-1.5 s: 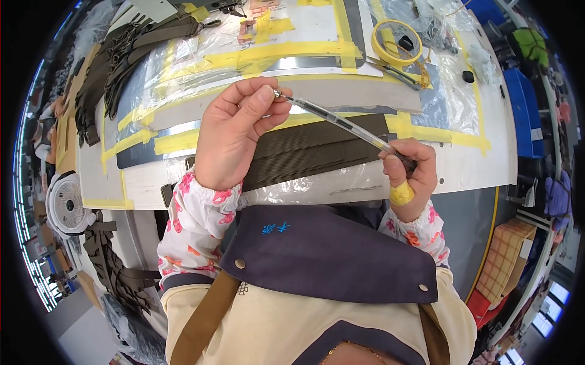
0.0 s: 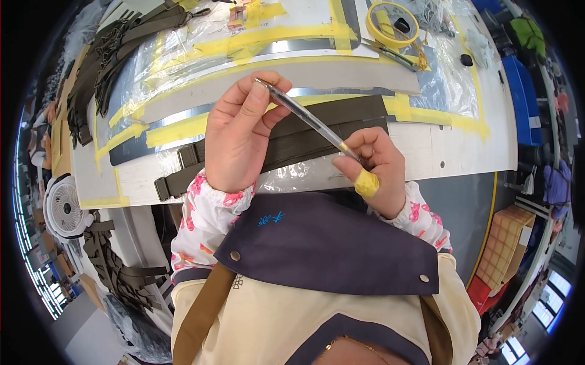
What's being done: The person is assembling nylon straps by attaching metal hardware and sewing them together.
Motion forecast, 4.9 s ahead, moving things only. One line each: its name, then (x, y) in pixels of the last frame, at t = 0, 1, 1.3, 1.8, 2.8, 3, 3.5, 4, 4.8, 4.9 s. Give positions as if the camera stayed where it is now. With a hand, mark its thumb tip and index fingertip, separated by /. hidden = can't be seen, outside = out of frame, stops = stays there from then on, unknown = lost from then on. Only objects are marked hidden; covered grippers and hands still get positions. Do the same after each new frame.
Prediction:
clear pen: (311, 120) (291, 122) (293, 124) (301, 128) (295, 134) (301, 144) (426, 94) (462, 88) (459, 88) (472, 93)
clear pen cap: hidden hidden hidden hidden hidden hidden (488, 121) (495, 88) (492, 87) (513, 105)
left hand: (254, 87)/(275, 76) (223, 89)/(244, 72) (224, 93)/(248, 73) (246, 100)/(271, 81) (236, 108)/(260, 95) (237, 119)/(262, 105) (269, 94)/(290, 84) (297, 129)/(303, 122) stops
right hand: (340, 150)/(345, 147) (319, 167)/(328, 137) (336, 149)/(330, 139) (336, 159)/(327, 171) (332, 160)/(327, 154) (341, 159)/(324, 171) (453, 97)/(428, 79) (468, 77)/(460, 77) (456, 77)/(455, 81) (477, 84)/(464, 82)

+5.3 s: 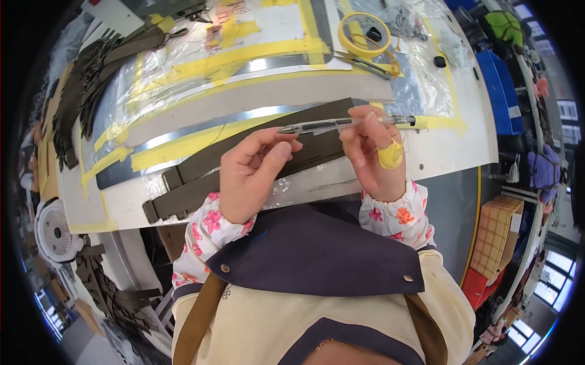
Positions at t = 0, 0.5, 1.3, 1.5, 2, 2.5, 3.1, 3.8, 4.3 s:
clear pen: (347, 123) (377, 116) (361, 140) (385, 94) (366, 115) (354, 122) (478, 98) (475, 95) (473, 93)
clear pen cap: (400, 120) (383, 78) (178, 99) (275, 133) (294, 135) (306, 138) hidden hidden hidden
left hand: (285, 148)/(290, 128) (203, 138)/(204, 113) (170, 99)/(187, 91) (257, 138)/(263, 124) (289, 146)/(289, 127) (298, 147)/(301, 123) (188, 208)/(193, 201) (227, 288)/(231, 288) (210, 239)/(213, 243)
right hand: (378, 113)/(353, 110) (354, 119)/(351, 136) (339, 136)/(348, 154) (420, 73)/(389, 81) (409, 94)/(372, 94) (382, 106)/(351, 113) (480, 102)/(480, 100) (448, 92)/(453, 85) (449, 92)/(453, 90)

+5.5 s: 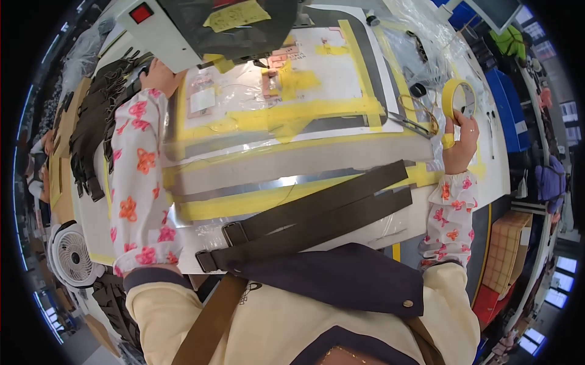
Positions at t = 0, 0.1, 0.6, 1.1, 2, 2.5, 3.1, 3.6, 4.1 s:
yellow tape roll: (458, 99) (460, 114) (454, 124) stops
olive nylon strap with metal buckle: (315, 202) (315, 202) (315, 202) (310, 206) (250, 130) (247, 139) (271, 149) (233, 159) (210, 146)
black keeper loop: (373, 20) (373, 20) (373, 20) (373, 20) (373, 20) (373, 20) (373, 20) (369, 27) (365, 37)
left hand: (179, 71)/(172, 60) (185, 101)/(186, 78) (206, 108)/(202, 87) (251, 235)/(249, 214) (168, 161)/(170, 152) (167, 171)/(183, 145) (265, 173)/(276, 143) (294, 162)/(308, 146) (279, 127)/(277, 124)
right hand: (448, 119)/(454, 112) (454, 128)/(457, 121) (441, 143)/(444, 129) (381, 190)/(378, 172) (309, 177)/(301, 166) (471, 203)/(469, 203) (490, 221)/(493, 221) (381, 29)/(377, 24) (366, 34)/(352, 31)

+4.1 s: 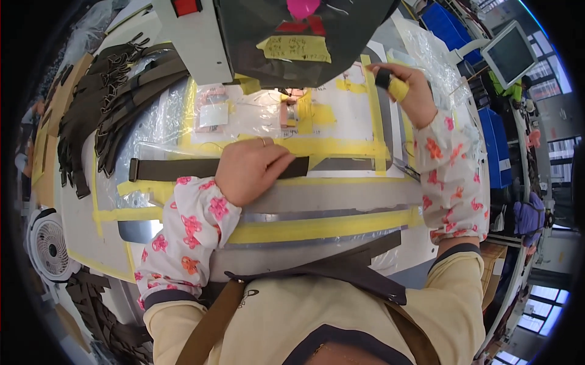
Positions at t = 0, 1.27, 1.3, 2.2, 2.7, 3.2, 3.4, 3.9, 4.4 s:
olive nylon strap with metal buckle: (215, 169) (219, 165) (221, 162) (224, 170) (226, 167) (228, 175) (221, 172) (211, 177) (238, 141)
black keeper loop: (383, 78) (333, 158) (335, 159) (324, 168) (321, 174) (313, 185) (319, 175) (304, 175) hidden
left hand: (291, 160)/(288, 156) (290, 176)/(292, 157) (292, 175)/(294, 158) (288, 169)/(301, 153) (308, 193)/(304, 184) (300, 183)/(310, 166) (304, 185)/(310, 164) (297, 187)/(295, 167) (183, 143)/(191, 122)
right hand: (386, 76)/(373, 71) (336, 158)/(333, 152) (336, 159)/(332, 153) (330, 165)/(323, 157) (327, 169)/(323, 166) (317, 179)/(317, 177) (319, 172)/(319, 172) (307, 180)/(305, 182) (384, 113)/(387, 108)

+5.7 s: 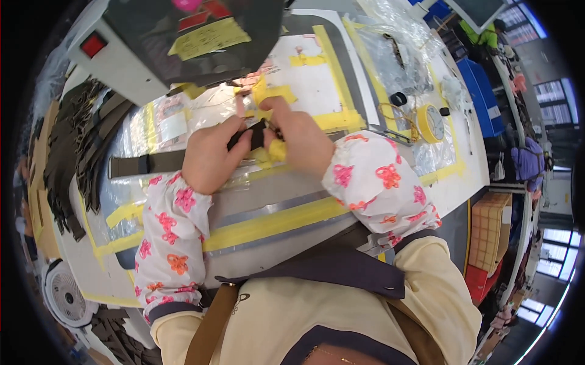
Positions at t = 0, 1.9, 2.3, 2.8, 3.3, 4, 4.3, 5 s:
olive nylon strap with metal buckle: (178, 161) (218, 161) (190, 160) (204, 131) (198, 109) (204, 106) (195, 115) (173, 127)
black keeper loop: (144, 164) hidden (171, 160) (171, 144) (164, 134) (163, 132) (154, 144) (146, 142)
metal snap hook: (271, 130) (266, 139) (268, 145) (290, 126) (277, 117) (268, 94) hidden hidden
left hand: (248, 134)/(242, 131) (218, 114)/(217, 95) (255, 133)/(254, 133) (272, 164)/(274, 148) (238, 115)/(243, 97) (241, 121)/(250, 105) (240, 124)/(246, 108) (228, 120)/(239, 102)
right hand: (268, 133)/(266, 112) (264, 118)/(260, 135) (266, 125)/(264, 136) (269, 89)/(263, 106) (265, 78)/(252, 90) (258, 108)/(254, 85) (262, 106)/(250, 91) (268, 112)/(252, 102)

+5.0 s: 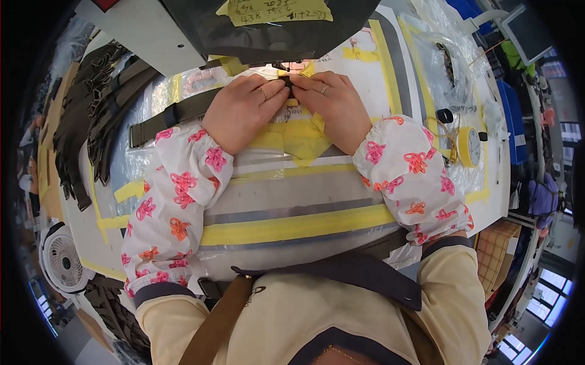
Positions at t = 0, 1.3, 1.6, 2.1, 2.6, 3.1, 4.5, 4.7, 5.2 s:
olive nylon strap with metal buckle: (203, 103) (206, 98) (205, 98) (203, 82) (203, 80) (203, 93) (228, 84) (229, 93) (223, 91)
black keeper loop: (171, 115) (179, 105) (178, 104) (175, 88) (174, 86) (175, 100) (181, 93) (175, 99) (173, 100)
metal snap hook: hidden hidden hidden hidden hidden hidden (307, 79) (315, 91) (314, 78)
left hand: (267, 104)/(282, 87) (257, 110)/(278, 88) (255, 107)/(277, 86) (254, 85)/(275, 72) (257, 89)/(278, 75) (267, 107)/(273, 100) (178, 106)/(180, 83) (160, 112)/(166, 91) (136, 112)/(139, 91)
right hand: (312, 104)/(297, 90) (310, 104)/(303, 97) (315, 108)/(302, 94) (320, 93)/(297, 73) (318, 96)/(300, 76) (322, 107)/(303, 94) (316, 94)/(311, 84) (324, 90)/(324, 85) (317, 88)/(305, 81)

